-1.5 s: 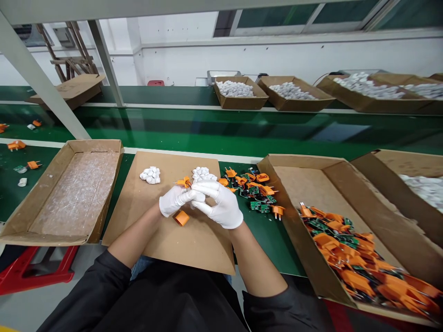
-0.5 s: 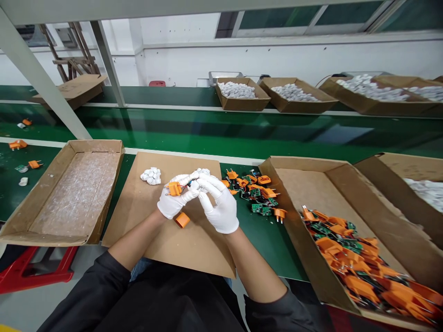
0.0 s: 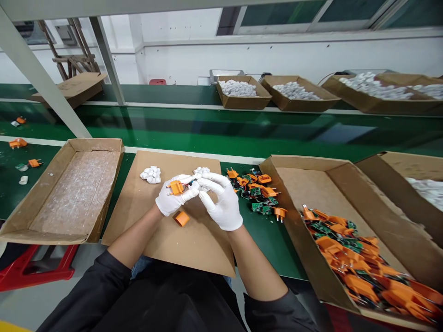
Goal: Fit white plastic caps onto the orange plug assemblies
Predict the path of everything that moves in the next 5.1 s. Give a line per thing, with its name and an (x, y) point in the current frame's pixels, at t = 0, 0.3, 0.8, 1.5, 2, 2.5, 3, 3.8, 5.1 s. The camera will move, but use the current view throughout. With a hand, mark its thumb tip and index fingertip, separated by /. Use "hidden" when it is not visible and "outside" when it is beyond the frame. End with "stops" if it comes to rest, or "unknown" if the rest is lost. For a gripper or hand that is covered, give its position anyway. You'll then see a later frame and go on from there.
orange plug assembly with circuit board: (177, 188) (178, 185) (183, 181) (172, 184) (179, 183) (177, 180) (179, 181) (202, 176) (152, 141)
white plastic cap: (195, 185) (195, 185) (194, 185) (193, 185) (197, 191) (196, 190) (196, 190) (204, 180) (208, 147)
left hand: (202, 190)/(199, 184) (201, 191)/(198, 197) (201, 187)/(191, 198) (201, 187)/(201, 179) (193, 181)/(198, 204) (198, 182)/(196, 203) (202, 189)/(198, 204) (189, 174)/(194, 191) (195, 186)/(198, 188)
right hand: (200, 190)/(196, 181) (194, 198)/(190, 185) (192, 194)/(189, 186) (195, 191)/(195, 181) (189, 195)/(191, 185) (191, 195)/(190, 183) (194, 196)/(190, 182) (194, 183)/(192, 170) (221, 183)/(213, 176)

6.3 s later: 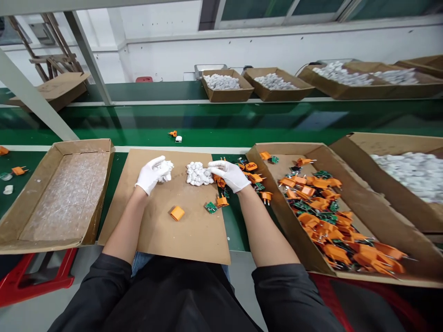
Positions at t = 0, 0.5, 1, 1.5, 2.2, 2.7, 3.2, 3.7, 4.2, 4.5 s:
orange plug assembly with circuit board: (220, 202) (220, 202) (220, 202) (220, 202) (220, 202) (222, 202) (188, 182) (192, 176) (192, 179) (191, 180)
small pile of white caps: (165, 172) (173, 175) (174, 177) (175, 185) (164, 180) (157, 177) stops
left hand: (172, 165)/(165, 157) (176, 167)/(176, 163) (178, 170)/(179, 164) (189, 183)/(191, 179) (188, 183)/(187, 171) (214, 206)/(220, 197) (179, 163)/(183, 174) (188, 174)/(193, 169) (191, 178)/(191, 167) (191, 179)/(193, 169)
right hand: (211, 167)/(210, 165) (202, 173)/(195, 172) (212, 169)/(207, 166) (185, 183)/(181, 179) (230, 184)/(233, 171) (240, 187)/(235, 184) (185, 173)/(179, 169) (195, 175)/(190, 171) stops

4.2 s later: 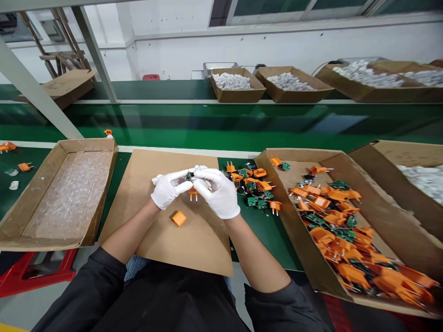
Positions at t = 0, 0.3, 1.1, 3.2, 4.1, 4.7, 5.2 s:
orange plug assembly with circuit board: (193, 191) (193, 192) (190, 187) (179, 203) (201, 207) (197, 208) (195, 208)
right hand: (195, 181)/(193, 175) (196, 182)/(192, 175) (194, 182)/(195, 167) (194, 193)/(186, 187) (196, 189)/(194, 186) (198, 189)/(190, 182) (195, 191)/(187, 179)

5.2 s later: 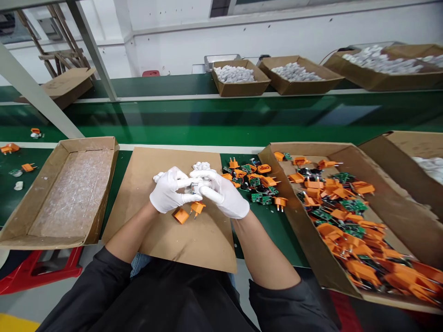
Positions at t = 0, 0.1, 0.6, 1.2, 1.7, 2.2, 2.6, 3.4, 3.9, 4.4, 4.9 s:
orange plug assembly with circuit board: (197, 206) (198, 205) (197, 204) (198, 206) (198, 204) (184, 183) (185, 169) stops
left hand: (201, 198)/(194, 182) (200, 197)/(194, 185) (200, 193)/(199, 187) (202, 197)/(200, 187) (202, 197)/(195, 187) (195, 186)/(193, 194) (194, 174)/(197, 192) (198, 181)/(186, 195) unknown
right hand: (197, 188)/(189, 176) (195, 191)/(188, 179) (196, 192)/(189, 179) (200, 183)/(190, 180) (195, 188)/(187, 180) (195, 190)/(191, 177) (189, 190)/(191, 177) (185, 192)/(185, 181) (187, 191)/(185, 181) (186, 193)/(184, 183) (188, 190)/(187, 179)

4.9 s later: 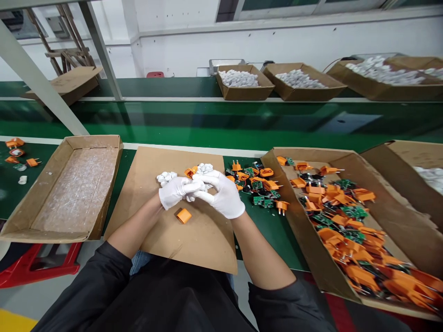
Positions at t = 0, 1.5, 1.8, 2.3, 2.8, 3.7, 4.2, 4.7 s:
orange plug assembly with circuit board: (192, 172) (178, 172) (192, 171) (190, 171) (190, 172) (184, 173) (177, 182) (177, 171)
white plastic cap: (198, 185) (195, 176) (201, 185) (201, 184) (200, 187) (196, 181) stops
right hand: (192, 189)/(191, 179) (197, 183)/(193, 168) (194, 188)/(191, 180) (192, 189)/(192, 178) (194, 190)/(192, 181) (201, 184)/(188, 178) (198, 182)/(192, 173) (193, 185)/(191, 174)

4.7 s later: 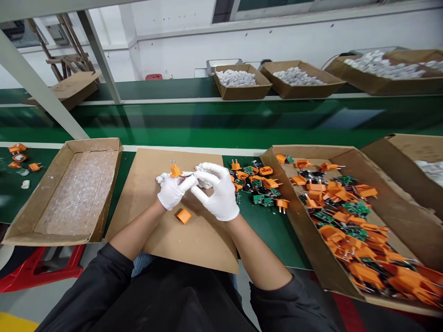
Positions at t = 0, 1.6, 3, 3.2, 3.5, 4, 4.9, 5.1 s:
orange plug assembly with circuit board: (176, 172) (182, 169) (147, 178) (162, 150) (188, 124) (159, 137) stops
white plastic cap: (194, 179) (198, 184) (161, 189) (162, 159) (189, 131) (158, 144) stops
left hand: (195, 177)/(196, 183) (194, 178)/(192, 187) (186, 166)/(196, 185) (173, 156)/(194, 172) (156, 151)/(176, 157) (148, 149)/(165, 151) (158, 150)/(165, 150) (154, 149)/(165, 149)
right hand: (192, 185)/(190, 174) (190, 186)/(190, 176) (189, 184)/(187, 172) (194, 156)/(191, 150) (201, 127)/(203, 126) (199, 149)/(199, 146) (173, 178)/(168, 175) (167, 179)/(161, 180)

